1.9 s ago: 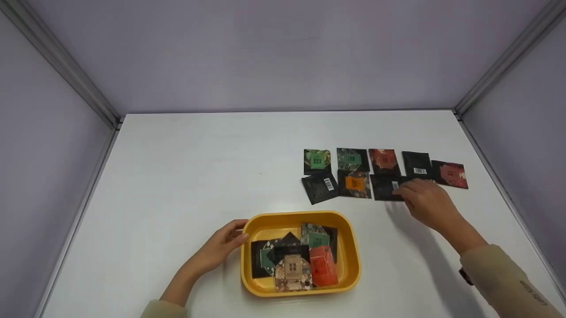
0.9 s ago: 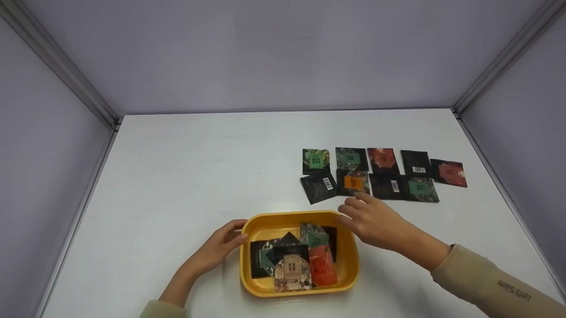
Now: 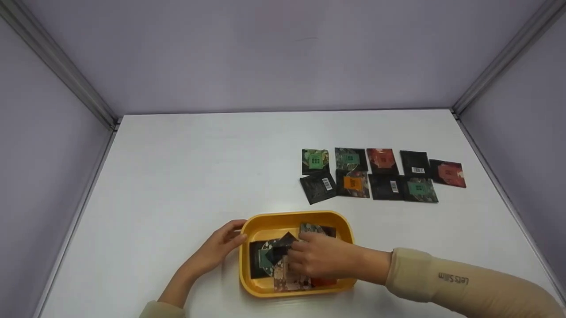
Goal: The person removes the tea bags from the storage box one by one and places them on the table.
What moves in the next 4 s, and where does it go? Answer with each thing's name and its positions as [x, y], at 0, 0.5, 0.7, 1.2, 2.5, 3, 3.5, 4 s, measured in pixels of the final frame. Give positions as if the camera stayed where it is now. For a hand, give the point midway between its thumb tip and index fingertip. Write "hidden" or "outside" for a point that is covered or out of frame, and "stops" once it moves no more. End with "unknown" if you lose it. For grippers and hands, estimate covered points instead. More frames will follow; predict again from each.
beige and black tea bag: [290, 269] [289, 269] [288, 269] [285, 267] [306, 244] [337, 227] [371, 214] [396, 202]
right hand: [298, 261] [291, 275] [289, 277] [281, 278] [307, 247] [337, 229] [374, 216] [401, 202]

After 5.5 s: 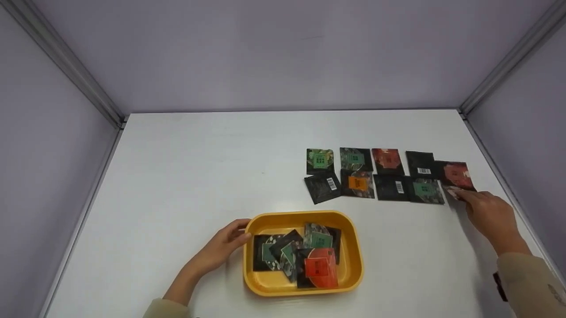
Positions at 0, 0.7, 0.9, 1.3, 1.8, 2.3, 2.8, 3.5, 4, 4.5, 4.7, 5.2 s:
right hand: [460, 195] [456, 203] [459, 203] [457, 204] [438, 208] [404, 215] [362, 237] [325, 263] [304, 275] [298, 277] [298, 277] [303, 271]

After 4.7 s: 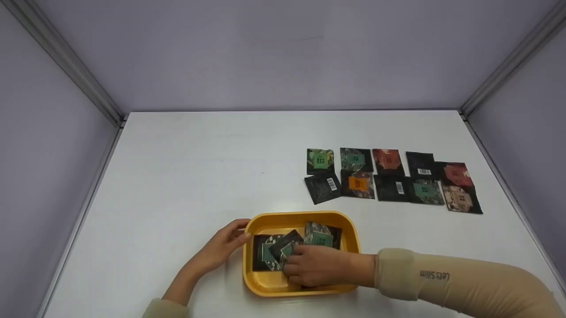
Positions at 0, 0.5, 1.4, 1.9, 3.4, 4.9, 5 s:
red tea bag with black back: [314, 273] [310, 268] [316, 254] [337, 229] [356, 211] [358, 217] [359, 217]
right hand: [297, 278] [303, 271] [315, 252] [338, 232] [359, 214] stops

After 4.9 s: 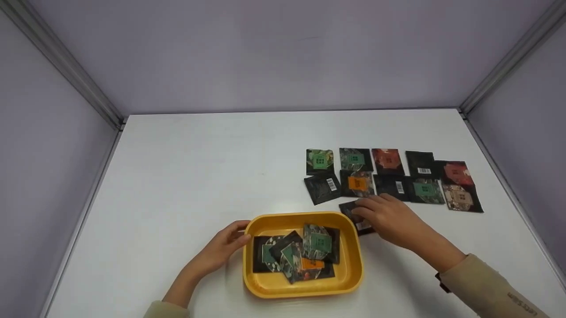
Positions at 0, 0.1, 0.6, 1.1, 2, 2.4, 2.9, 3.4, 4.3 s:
right hand: [358, 214] [357, 214] [345, 219] [323, 231] [303, 249] [302, 247] [302, 244] [306, 245] [322, 242]

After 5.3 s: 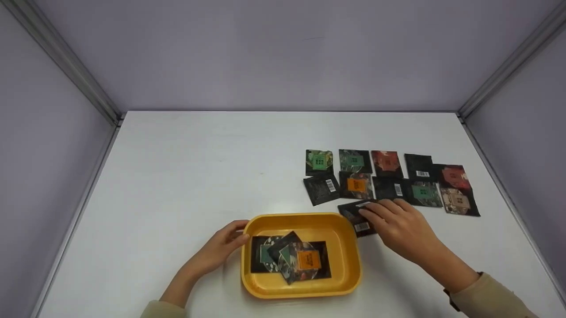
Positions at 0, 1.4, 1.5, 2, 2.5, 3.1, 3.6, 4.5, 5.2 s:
green tea bag with black back: [368, 212] [388, 215] stops
right hand: [364, 211] [385, 219] [384, 222] [381, 228] [382, 226] [363, 223] [331, 241] [303, 274] [291, 274]

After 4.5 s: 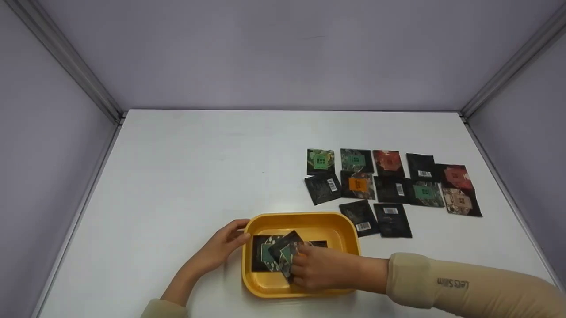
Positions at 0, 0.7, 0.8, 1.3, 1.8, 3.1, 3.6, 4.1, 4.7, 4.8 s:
orange tea bag with black back: [312, 259] [311, 259] [311, 259] [311, 259] [305, 263] [356, 235] [398, 225] [419, 213] stops
right hand: [304, 274] [292, 273] [290, 273] [290, 271] [296, 265] [361, 237] [397, 218] [420, 211] [423, 213] [423, 215]

